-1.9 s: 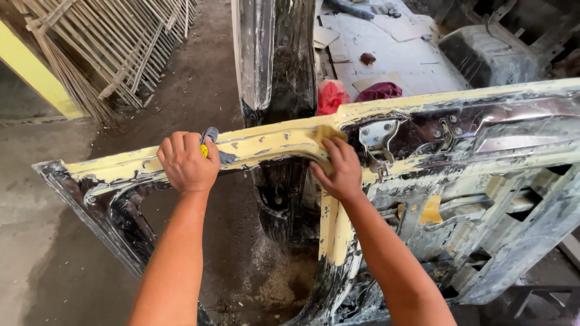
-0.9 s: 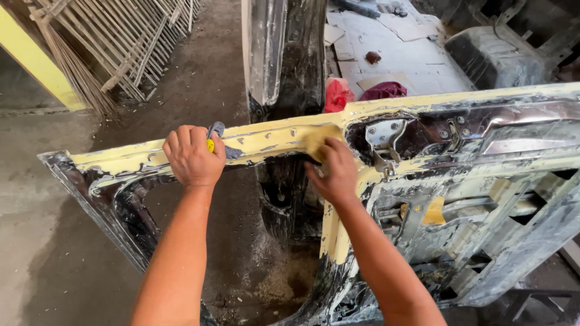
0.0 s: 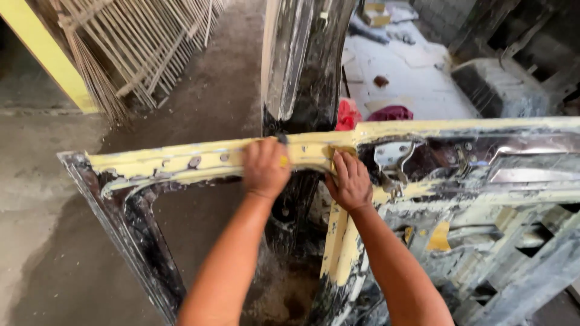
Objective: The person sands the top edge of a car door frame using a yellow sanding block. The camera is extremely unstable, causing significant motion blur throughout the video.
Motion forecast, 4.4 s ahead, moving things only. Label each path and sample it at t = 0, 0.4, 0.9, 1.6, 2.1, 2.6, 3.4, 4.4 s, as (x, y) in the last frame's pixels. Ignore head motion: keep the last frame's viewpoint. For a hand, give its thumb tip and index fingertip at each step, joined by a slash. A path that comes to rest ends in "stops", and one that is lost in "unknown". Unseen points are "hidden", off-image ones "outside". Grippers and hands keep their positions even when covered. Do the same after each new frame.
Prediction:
yellow sanding block wrapped in gray sandpaper: (283, 158) (276, 155) (334, 156) (192, 156) (255, 145) (173, 154) (157, 160) (156, 158)
tan and gray sandpaper piece: (342, 156) (343, 154) (347, 156) (223, 147) (335, 145) (334, 147) (312, 148) (211, 157)
left hand: (283, 151)/(279, 149) (278, 152)/(275, 146) (326, 150)/(321, 148) (194, 149)/(186, 148) (251, 144)/(245, 134) (173, 150)/(167, 146) (160, 151)/(150, 151) (158, 151)/(149, 150)
right hand: (328, 171)/(337, 149) (329, 170)/(339, 150) (329, 171)/(339, 151) (218, 189)/(212, 148) (313, 169)/(329, 141) (313, 170)/(328, 142) (296, 178)/(297, 150) (226, 185)/(203, 168)

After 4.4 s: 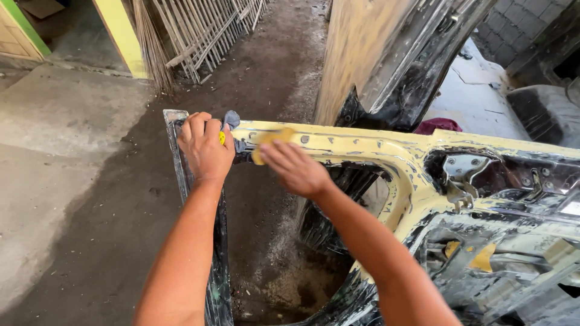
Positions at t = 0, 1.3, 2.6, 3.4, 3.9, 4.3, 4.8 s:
yellow sanding block wrapped in gray sandpaper: (224, 136) (219, 136) (311, 141) (296, 138) stops
tan and gray sandpaper piece: (272, 143) (361, 142) (406, 157) (342, 151) (307, 160) (338, 161) (356, 162)
left hand: (227, 129)/(219, 128) (223, 127)/(214, 127) (313, 134)/(310, 128) (302, 134)/(293, 126) stops
right hand: (281, 174)/(263, 153) (352, 156)/(356, 148) (386, 174)/(402, 153) (345, 158)/(348, 129) (315, 161)/(321, 130) (343, 164)/(364, 130) (360, 161)/(391, 132)

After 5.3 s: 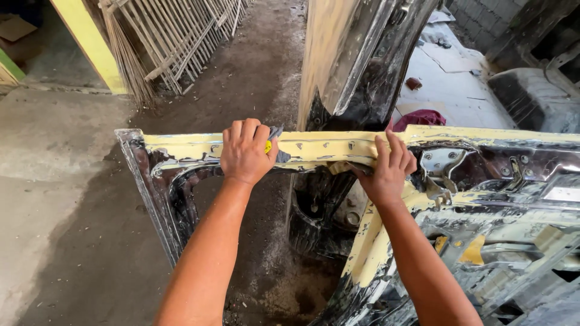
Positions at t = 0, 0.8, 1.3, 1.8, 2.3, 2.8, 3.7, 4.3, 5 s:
tan and gray sandpaper piece: (342, 168) (302, 167) (347, 169) (352, 168) (353, 169) (347, 171) (281, 175) (279, 174) (289, 174)
right hand: (345, 167)/(372, 136) (316, 173)/(323, 135) (354, 168)/(374, 142) (349, 166)/(362, 138) (348, 168)/(368, 137) (348, 170)/(362, 139) (287, 174)/(292, 139) (281, 176)/(288, 140) (291, 177)/(301, 139)

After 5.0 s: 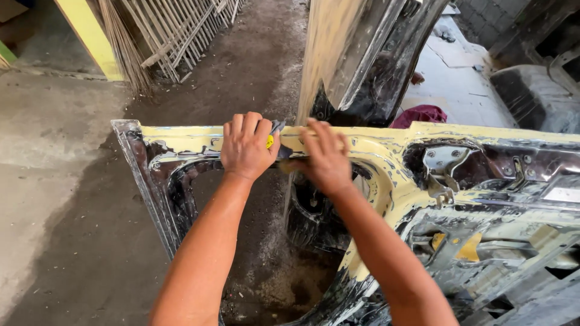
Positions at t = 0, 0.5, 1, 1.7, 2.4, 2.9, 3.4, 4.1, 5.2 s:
yellow sanding block wrapped in gray sandpaper: (271, 140) (270, 142) (270, 141) (267, 141) (272, 138) (289, 141) (285, 136) (291, 133) (361, 126)
tan and gray sandpaper piece: (290, 166) (275, 168) (287, 167) (345, 168) (284, 167) (299, 164) (293, 160) (290, 159) (322, 158)
left hand: (277, 133)/(266, 130) (275, 136)/(266, 131) (275, 134)/(264, 131) (273, 134)/(262, 130) (278, 132)/(268, 126) (303, 145)/(288, 121) (287, 167)/(286, 142) (285, 147)/(287, 135) (293, 147)/(311, 114)
right hand: (292, 169)/(304, 131) (275, 164)/(288, 129) (287, 169)/(305, 127) (352, 166)/(375, 130) (286, 169)/(295, 113) (294, 161)/(290, 121) (291, 160)/(289, 123) (288, 148)/(295, 121) (364, 139)/(372, 114)

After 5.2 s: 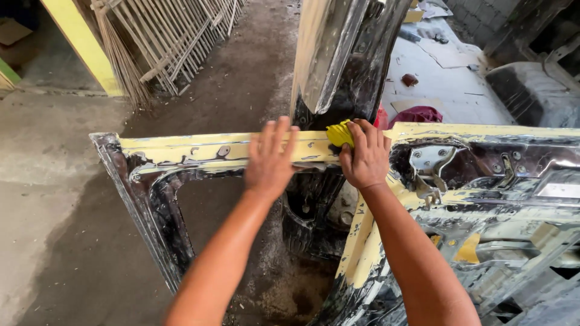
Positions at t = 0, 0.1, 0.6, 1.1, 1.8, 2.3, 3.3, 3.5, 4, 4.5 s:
tan and gray sandpaper piece: (307, 167) (317, 166) (320, 164) (301, 166) (282, 166) (257, 171) (233, 170) (297, 165) (308, 169) (297, 171)
left hand: (278, 157)/(293, 124) (290, 155)/(306, 123) (304, 162)/(308, 122) (297, 162)/(288, 125) (254, 155)/(269, 125) (232, 163)/(240, 125) (208, 162)/(212, 123) (269, 150)/(283, 123) (274, 155)/(293, 122) (265, 160)/(273, 122)

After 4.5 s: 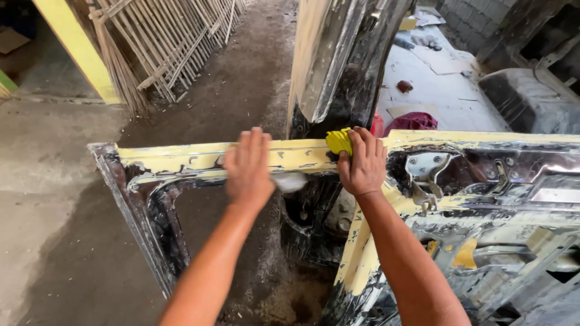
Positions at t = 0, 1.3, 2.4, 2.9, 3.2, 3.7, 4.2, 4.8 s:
tan and gray sandpaper piece: (288, 182) (316, 180) (324, 179) (330, 177) (252, 183) (261, 182) (311, 177) (282, 179)
left hand: (256, 172)/(262, 133) (287, 168)/(294, 128) (298, 161)/(305, 128) (314, 157)/(323, 129) (225, 175)/(227, 136) (225, 174)/(234, 137) (286, 162)/(298, 129) (256, 162)/(277, 133)

